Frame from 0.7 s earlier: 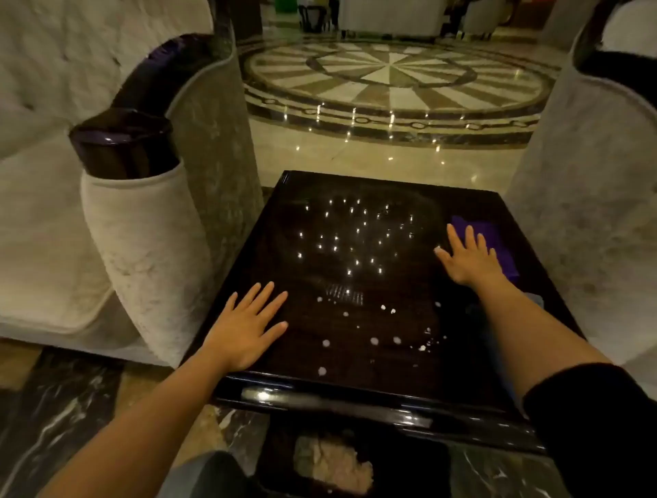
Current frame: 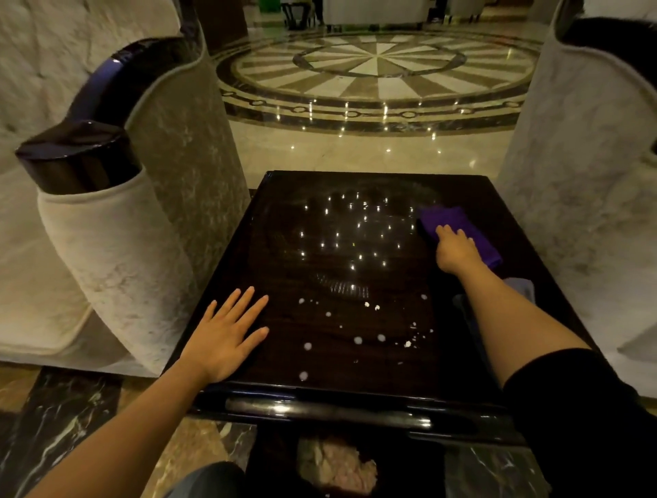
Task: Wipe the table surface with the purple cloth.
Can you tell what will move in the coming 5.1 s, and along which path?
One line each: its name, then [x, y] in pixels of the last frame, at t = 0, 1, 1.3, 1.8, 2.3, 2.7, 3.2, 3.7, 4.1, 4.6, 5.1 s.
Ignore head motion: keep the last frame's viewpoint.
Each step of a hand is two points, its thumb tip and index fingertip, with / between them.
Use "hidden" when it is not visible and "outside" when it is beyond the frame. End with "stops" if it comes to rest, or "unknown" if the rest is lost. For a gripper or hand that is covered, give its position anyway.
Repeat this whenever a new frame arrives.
purple cloth: [459, 236] [343, 259] [329, 286] [327, 401] [387, 341] [420, 249] [412, 273] [393, 306] [358, 372] [299, 445] [394, 298]
left hand: [264, 326]/[257, 288] [266, 325]/[264, 290] [265, 324]/[265, 290] [266, 325]/[265, 290] [265, 324]/[264, 290] [265, 323]/[263, 289] [266, 324]/[264, 289] [265, 326]/[264, 292] [265, 325]/[264, 291] [267, 320]/[265, 287] [269, 294]/[264, 265]
right hand: [445, 249]/[442, 225] [324, 269]/[326, 246] [319, 297]/[310, 278] [314, 417]/[301, 387] [394, 294]/[380, 285] [417, 231]/[417, 218] [397, 273]/[402, 250] [378, 312]/[382, 282] [347, 382]/[349, 342] [314, 426]/[308, 400] [409, 250]/[394, 264]

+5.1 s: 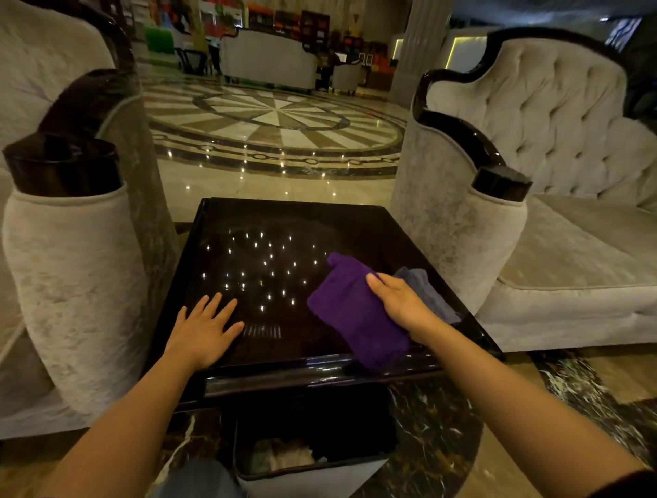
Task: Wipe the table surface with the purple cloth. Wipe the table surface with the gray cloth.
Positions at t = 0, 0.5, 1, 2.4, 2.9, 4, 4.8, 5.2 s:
purple cloth: [357, 310] [417, 256] [395, 268] [395, 277] stops
gray cloth: [426, 295] [426, 295] [426, 295] [398, 338] [290, 374] [359, 307] [282, 339] [289, 395]
left hand: [240, 321]/[232, 295] [244, 336]/[241, 308] [242, 336]/[238, 307] [235, 347]/[236, 318] stops
right hand: [365, 275]/[354, 286] [422, 227]/[420, 243] [376, 272]/[384, 260] [378, 323]/[384, 301] [273, 384]/[263, 355] [343, 295]/[349, 278] [262, 355]/[252, 333] [272, 412]/[252, 391]

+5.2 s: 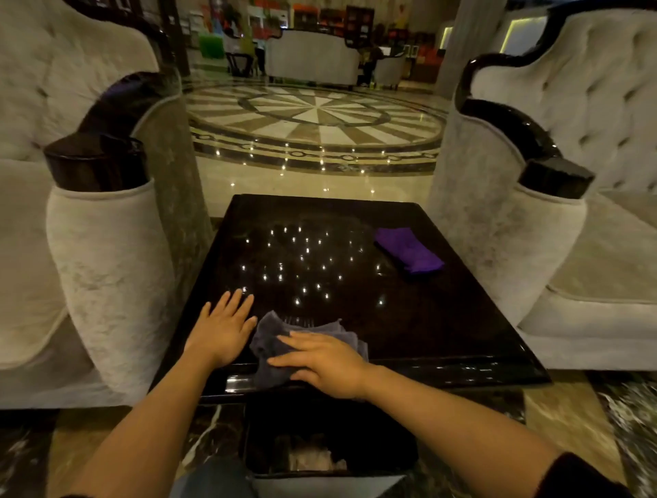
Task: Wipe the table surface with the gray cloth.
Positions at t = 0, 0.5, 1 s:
gray cloth: [306, 346] [443, 305] [454, 302]
right hand: [289, 370]/[269, 352] [437, 285]/[425, 269] [417, 302]/[427, 284]

